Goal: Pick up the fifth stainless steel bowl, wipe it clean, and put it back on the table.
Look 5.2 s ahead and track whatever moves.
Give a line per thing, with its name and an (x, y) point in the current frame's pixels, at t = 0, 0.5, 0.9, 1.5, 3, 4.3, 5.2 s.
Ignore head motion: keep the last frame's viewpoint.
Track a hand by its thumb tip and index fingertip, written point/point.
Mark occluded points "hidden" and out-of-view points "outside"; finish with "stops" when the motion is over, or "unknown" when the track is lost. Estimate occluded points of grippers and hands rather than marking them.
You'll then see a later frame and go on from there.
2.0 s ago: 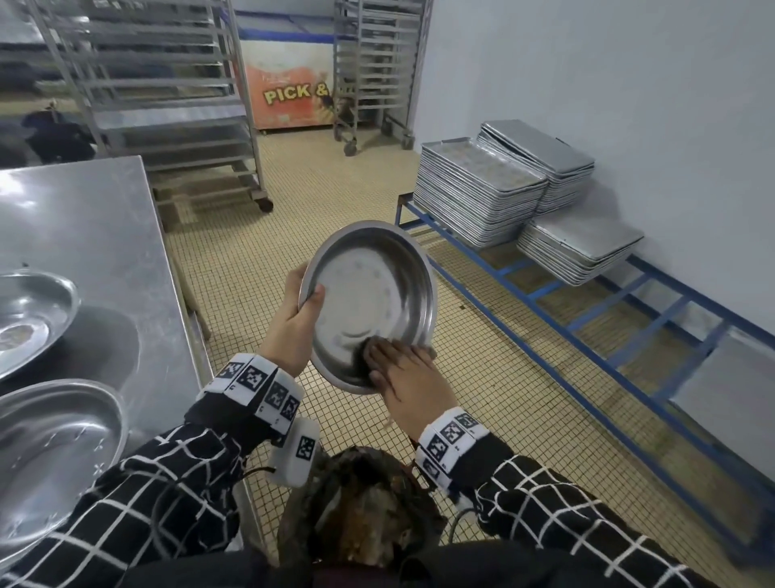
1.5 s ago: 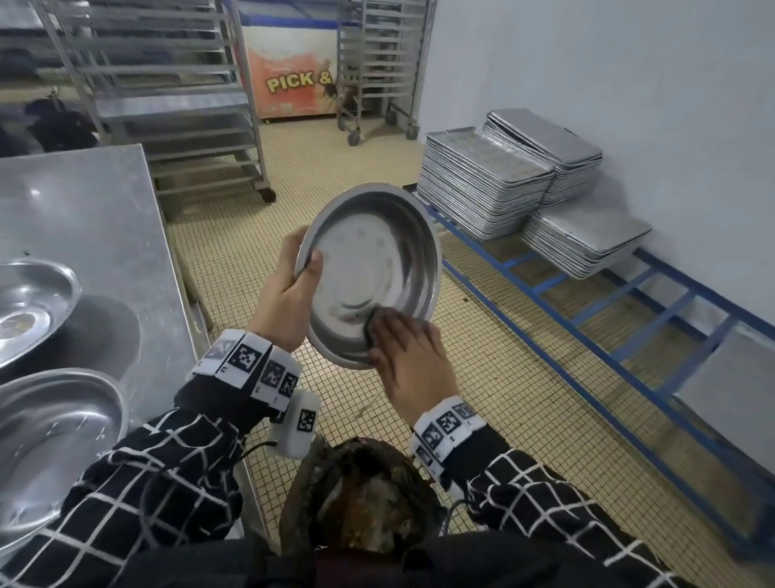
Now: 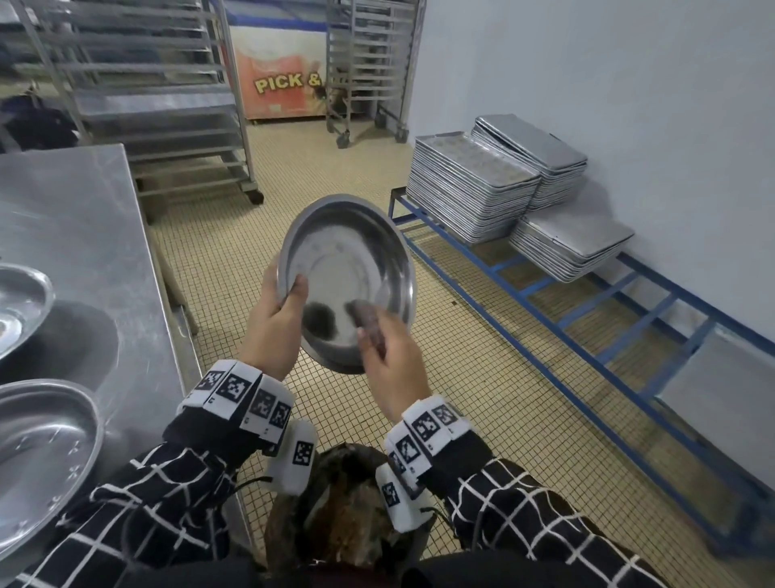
small stainless steel bowl: (346, 282) (347, 292) (343, 306) (369, 352) (345, 316) (377, 357) (353, 322)
grey-purple wiping cloth: (363, 320) (361, 334) (361, 346) (441, 310) (359, 364) (445, 316) (434, 299)
left hand: (302, 275)/(299, 254) (292, 254)/(306, 247) (297, 258)/(316, 270) (320, 299)/(330, 310) (289, 289)/(286, 270) (310, 301)/(336, 313) (277, 298)/(298, 301)
right hand: (357, 330)/(356, 306) (352, 359)/(342, 331) (365, 364)/(357, 334) (430, 309)/(436, 320) (359, 381)/(350, 364) (440, 310)/(440, 314) (432, 284)/(431, 287)

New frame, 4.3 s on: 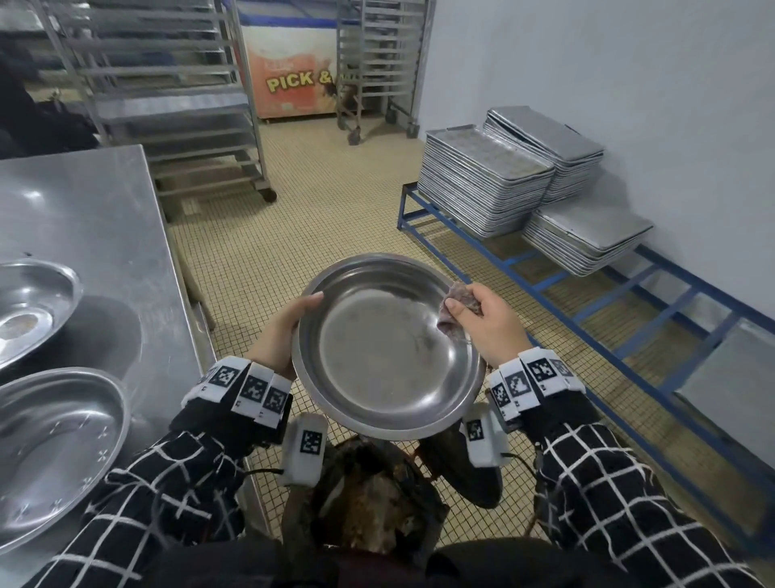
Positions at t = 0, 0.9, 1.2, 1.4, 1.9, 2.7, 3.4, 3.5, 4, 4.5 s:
small stainless steel bowl: (389, 346) (365, 311) (370, 272) (380, 283) (370, 273) (375, 327) (344, 250) (349, 259) (373, 317) (382, 309)
grey-purple wiping cloth: (457, 306) (445, 289) (450, 307) (461, 298) (453, 294) (456, 293) (422, 308) (372, 343) (419, 305) (437, 300)
left hand: (324, 291)/(349, 302) (291, 288)/(312, 291) (323, 288)/(337, 292) (328, 280)/(337, 279) (308, 278)/(334, 292) (305, 290)/(327, 307) (300, 266)/(284, 246) (299, 264)/(277, 246) (349, 267)/(339, 268) (335, 261)/(351, 279)
right hand: (451, 299)/(451, 304) (444, 274)/(442, 277) (443, 295)/(448, 295) (458, 284)/(459, 285) (454, 282)/(456, 287) (452, 288)/(450, 291) (414, 315)/(406, 301) (374, 343)/(369, 315) (428, 301)/(422, 293) (438, 311)/(447, 270)

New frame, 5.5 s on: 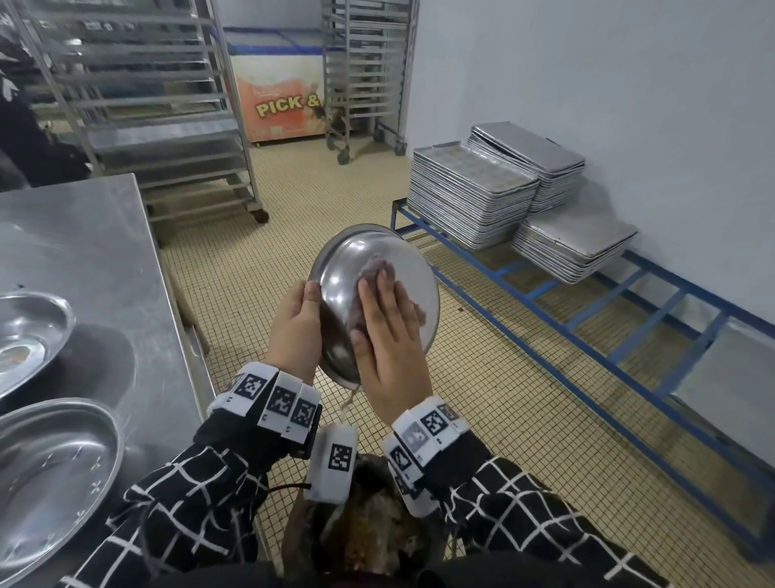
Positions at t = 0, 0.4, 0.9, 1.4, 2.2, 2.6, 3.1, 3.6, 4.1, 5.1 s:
small stainless steel bowl: (373, 303) (365, 316) (360, 359) (358, 352) (388, 373) (376, 386) (377, 353) (379, 353) (382, 352) (378, 358)
grey-purple wiping cloth: (378, 281) (431, 330) (375, 304) (381, 305) (436, 344) (420, 326) (432, 335) (436, 318) (456, 345) (427, 322)
left hand: (315, 280)/(336, 284) (304, 286)/(325, 289) (337, 306)/(344, 331) (344, 307)/(342, 335) (347, 334)/(359, 332) (354, 321)/(362, 342) (331, 301)/(350, 321) (351, 303)/(354, 324) (322, 323)/(326, 314) (334, 308)/(352, 328)
right hand: (357, 328)/(369, 280) (433, 321)/(435, 302) (375, 329)/(376, 299) (373, 332)/(380, 292) (436, 319)/(430, 331) (429, 316)/(416, 314) (434, 333)/(439, 306) (443, 320)/(445, 297) (463, 319)/(446, 337) (428, 324)/(435, 298)

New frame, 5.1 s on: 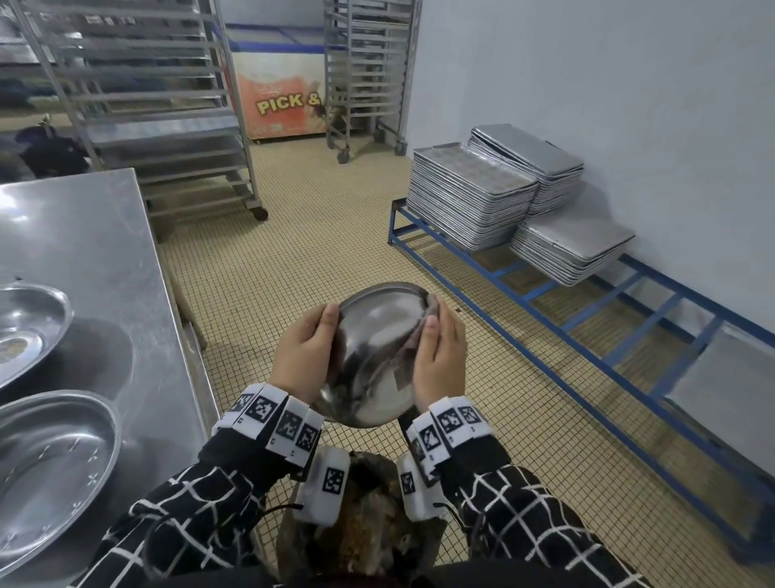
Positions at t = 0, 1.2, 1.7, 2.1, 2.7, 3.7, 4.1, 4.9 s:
small stainless steel bowl: (375, 354) (385, 373) (371, 377) (377, 352) (381, 347) (377, 357) (377, 340) (380, 344)
grey-purple wiping cloth: (425, 320) (450, 318) (372, 327) (423, 316) (459, 334) (425, 310) (399, 299) hidden
left hand: (333, 304)/(350, 324) (337, 329)/(345, 321) (346, 321)/(357, 341) (342, 302)/(359, 321) (335, 305)/(343, 317) (343, 309)/(359, 327) (350, 304)/(362, 319) (334, 375)/(307, 326)
right hand: (426, 321)/(433, 297) (441, 320)/(432, 323) (373, 354)/(378, 328) (415, 338)/(427, 305) (460, 337)/(456, 321) (422, 328)/(432, 305) (391, 327)/(398, 288) (434, 374)/(424, 354)

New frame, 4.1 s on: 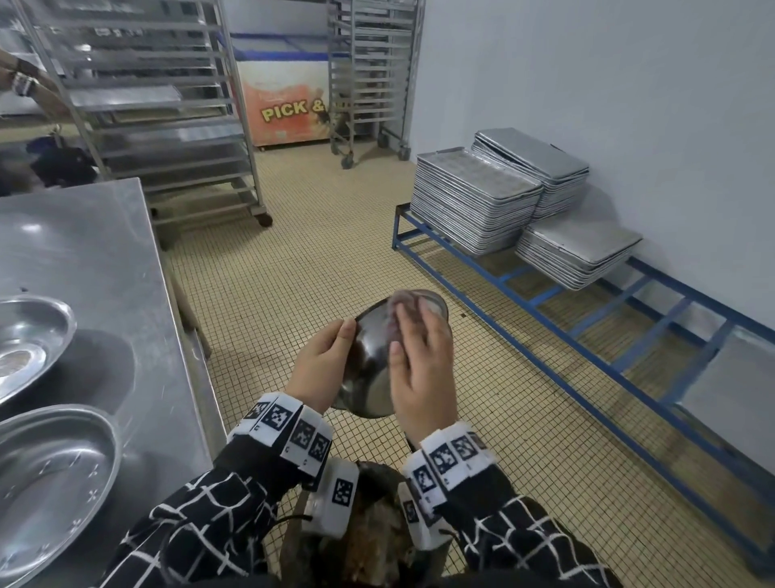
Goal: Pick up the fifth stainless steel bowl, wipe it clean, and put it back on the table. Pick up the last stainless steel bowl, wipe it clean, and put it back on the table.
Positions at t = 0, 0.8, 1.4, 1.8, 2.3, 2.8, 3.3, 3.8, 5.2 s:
small stainless steel bowl: (380, 354) (375, 351) (139, 494) outside outside outside outside outside outside
grey-purple wiping cloth: (402, 312) hidden hidden hidden hidden hidden hidden hidden outside
left hand: (352, 317)/(365, 332) (336, 391)/(309, 340) outside outside unknown
right hand: (395, 341)/(402, 300) (439, 389)/(429, 367) (226, 501)/(219, 491) outside outside outside outside outside outside

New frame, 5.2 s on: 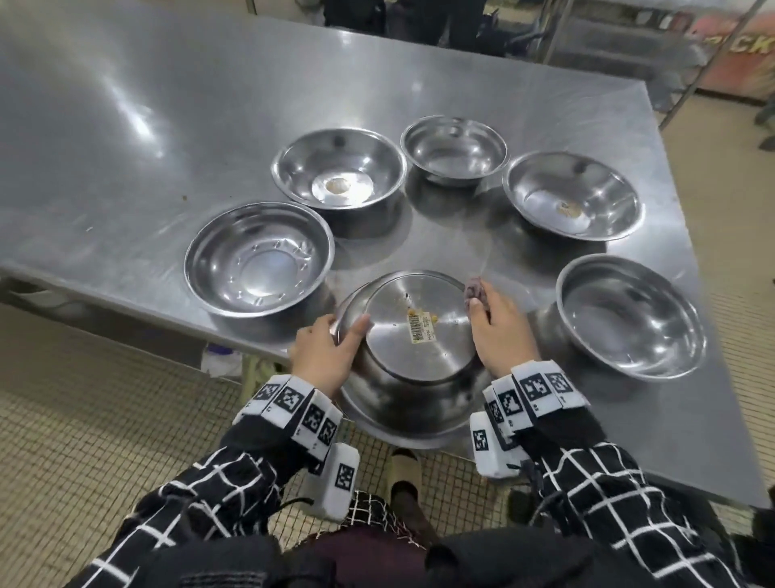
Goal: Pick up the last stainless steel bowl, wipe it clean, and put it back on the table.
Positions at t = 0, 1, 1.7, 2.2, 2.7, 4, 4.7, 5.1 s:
grey-purple wiping cloth: (473, 291) (752, 432) outside outside outside outside outside outside
large stainless steel bowl with barcode sticker: (414, 349) (577, 419) outside outside outside outside outside outside
left hand: (368, 315)/(334, 314) (509, 346)/(496, 392) outside outside outside outside outside outside
right hand: (473, 298)/(473, 280) outside/(715, 412) outside outside outside outside outside outside

